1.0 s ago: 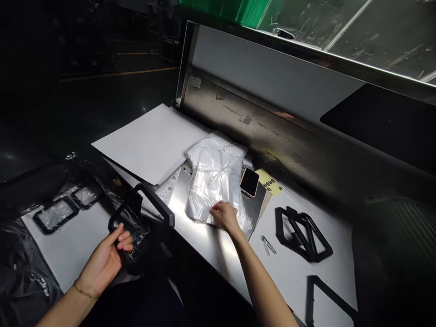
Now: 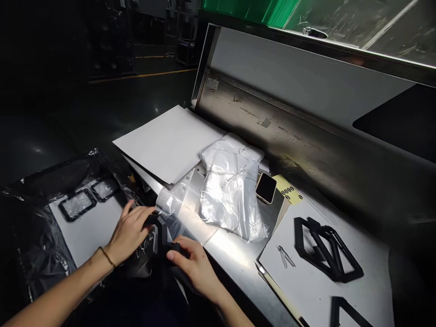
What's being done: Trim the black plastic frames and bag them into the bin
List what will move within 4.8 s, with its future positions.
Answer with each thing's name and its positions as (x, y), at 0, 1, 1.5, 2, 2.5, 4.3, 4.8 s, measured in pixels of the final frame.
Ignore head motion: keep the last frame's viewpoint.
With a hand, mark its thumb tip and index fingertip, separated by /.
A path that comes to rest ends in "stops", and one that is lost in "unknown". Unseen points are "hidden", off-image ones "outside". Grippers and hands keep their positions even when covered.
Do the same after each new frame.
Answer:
black plastic frame: (160, 247) (112, 262) (131, 292) (113, 306) (108, 275) (89, 227) (89, 227)
black plastic frame: (349, 315) (349, 315) (349, 315) (349, 315) (349, 315) (349, 315) outside
clear plastic bag: (176, 218) (157, 244) (154, 236) (138, 265) (118, 261) (89, 226) (89, 226)
left hand: (150, 220)/(148, 209) (100, 240)/(102, 247) (123, 245)/(127, 246) (98, 260)/(99, 267) (77, 253)/(82, 262) unknown
right hand: (172, 249)/(174, 258) (167, 220)/(162, 224) (135, 227)/(136, 226) (135, 310)/(131, 311) (111, 244)/(113, 249) (167, 244)/(166, 247) outside

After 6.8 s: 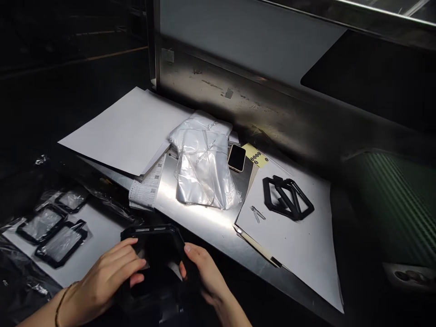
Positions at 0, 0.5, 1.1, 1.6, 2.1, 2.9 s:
black plastic frame: (155, 263) (97, 249) (42, 266) outside (52, 326) (64, 317)
clear plastic bag: (203, 177) (198, 172) (98, 232) (80, 242) (101, 247) (95, 280)
left hand: (136, 268)/(146, 262) (114, 222)/(112, 227) (69, 233)/(72, 238) (35, 264)/(53, 242) (63, 268)/(73, 273) (49, 295)/(63, 298)
right hand: (187, 238)/(181, 252) (191, 183)/(192, 185) (112, 210)/(116, 224) (89, 207)/(92, 220) (119, 256)/(116, 256) (97, 321)/(113, 314)

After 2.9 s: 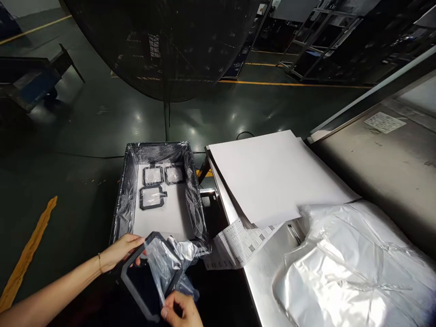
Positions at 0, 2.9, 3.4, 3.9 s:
black plastic frame: (151, 275) (149, 225) stops
clear plastic bag: (170, 266) (150, 225) stops
right hand: (158, 306)/(164, 312) (277, 306)/(269, 297) outside unknown

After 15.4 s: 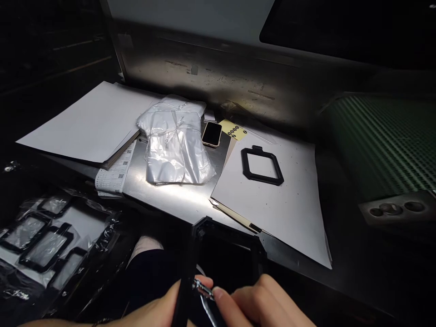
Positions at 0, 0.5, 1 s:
black plastic frame: (221, 277) (208, 255) (194, 232)

